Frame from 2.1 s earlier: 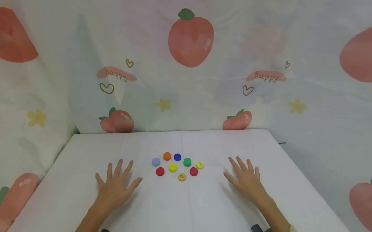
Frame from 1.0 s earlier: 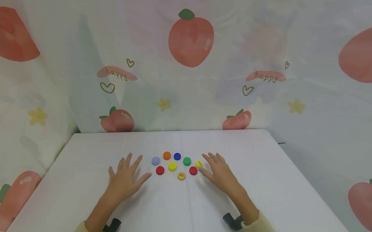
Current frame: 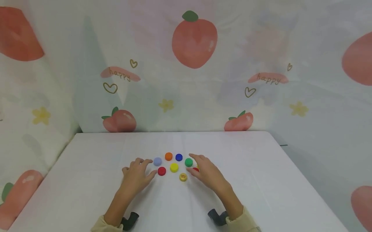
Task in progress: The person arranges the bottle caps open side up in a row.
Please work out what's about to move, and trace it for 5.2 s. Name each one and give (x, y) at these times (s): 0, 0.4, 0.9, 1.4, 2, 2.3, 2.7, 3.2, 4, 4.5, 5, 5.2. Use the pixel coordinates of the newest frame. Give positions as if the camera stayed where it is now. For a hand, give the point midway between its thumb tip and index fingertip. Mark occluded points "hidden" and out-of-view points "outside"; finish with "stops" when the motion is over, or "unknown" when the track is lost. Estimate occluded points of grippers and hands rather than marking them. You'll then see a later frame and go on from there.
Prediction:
left hand: (161, 167) (161, 168) (167, 174) (168, 178) (168, 176) (168, 177) (168, 176) (169, 176) (169, 172) (166, 169) (169, 170) (169, 170)
right hand: (194, 163) (184, 167) (175, 176) (171, 180) (170, 180) (170, 179) (170, 179) (171, 178) (168, 180) (166, 180) (168, 177) (168, 177)

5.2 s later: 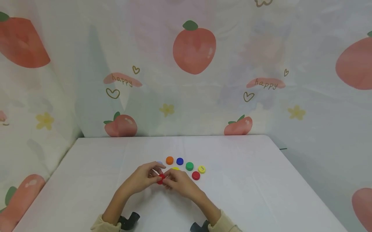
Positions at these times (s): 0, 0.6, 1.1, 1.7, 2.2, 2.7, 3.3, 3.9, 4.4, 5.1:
red bottle cap: (160, 179) (157, 179) (153, 184) (148, 192) (140, 194) (138, 195) stops
gold bottle cap: (184, 179) (184, 179) (184, 179) (184, 179) (184, 179) (184, 179) (184, 179) (184, 179) (184, 180) (175, 184)
left hand: (170, 173) (168, 173) (165, 183) (157, 193) (149, 195) (146, 196) (149, 195) (165, 183) (175, 181) (176, 181)
right hand: (169, 180) (165, 181) (163, 187) (165, 186) (166, 187) (169, 186) (184, 175) (187, 180) (189, 181) (182, 184)

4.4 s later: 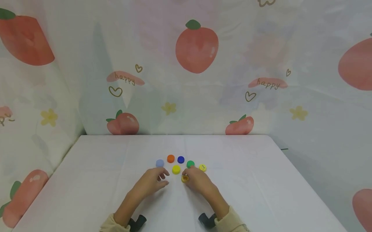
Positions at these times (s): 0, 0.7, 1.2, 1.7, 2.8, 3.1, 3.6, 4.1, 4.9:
gold bottle cap: (185, 179) (176, 182) (173, 182) (172, 181) (167, 182) (164, 184) (155, 188) (149, 193) (146, 193)
left hand: (176, 180) (177, 180) (179, 181) (178, 182) (174, 181) (171, 183) (161, 188) (155, 193) (151, 193)
right hand: (190, 179) (183, 183) (180, 181) (179, 181) (175, 182) (172, 184) (162, 188) (157, 192) (155, 193)

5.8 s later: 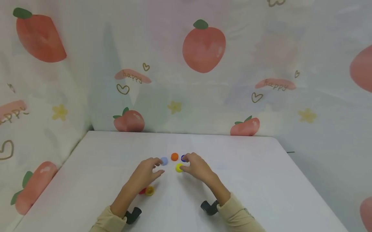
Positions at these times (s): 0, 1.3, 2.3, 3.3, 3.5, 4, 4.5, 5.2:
plain yellow bottle cap: (180, 168) (180, 168) (181, 168) (179, 166) (180, 166) (178, 167) (174, 169) (170, 176)
left hand: (171, 168) (184, 167) (185, 168) (184, 165) (185, 165) (182, 167) (182, 169) (177, 177)
right hand: (188, 164) (189, 167) (188, 169) (186, 167) (186, 168) (182, 167) (180, 169) (177, 179)

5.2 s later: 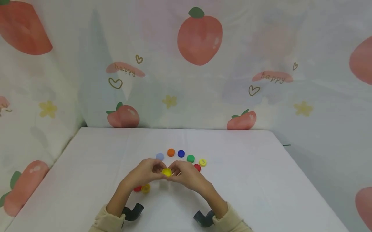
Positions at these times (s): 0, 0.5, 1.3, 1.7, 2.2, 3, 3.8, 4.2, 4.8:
plain yellow bottle cap: (167, 173) (160, 183) (155, 189) stops
left hand: (174, 173) (166, 183) (161, 190) (162, 188) (160, 172) (164, 157) stops
right hand: (174, 175) (169, 183) (164, 189) (166, 188) (171, 175) (170, 159) stops

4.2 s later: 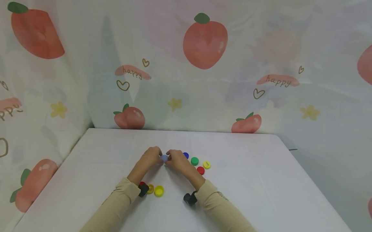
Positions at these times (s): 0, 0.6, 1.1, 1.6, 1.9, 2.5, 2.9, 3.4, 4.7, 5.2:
pale blue bottle cap: (164, 158) (165, 158) (167, 159) (172, 160) (172, 160) (175, 161) (176, 164) (178, 168) (176, 173) (173, 185)
left hand: (169, 158) (170, 158) (173, 158) (177, 160) (177, 160) (180, 161) (181, 163) (182, 166) (181, 172) (179, 183)
right hand: (173, 158) (172, 160) (174, 161) (179, 162) (179, 162) (184, 162) (186, 165) (187, 169) (183, 174) (181, 187)

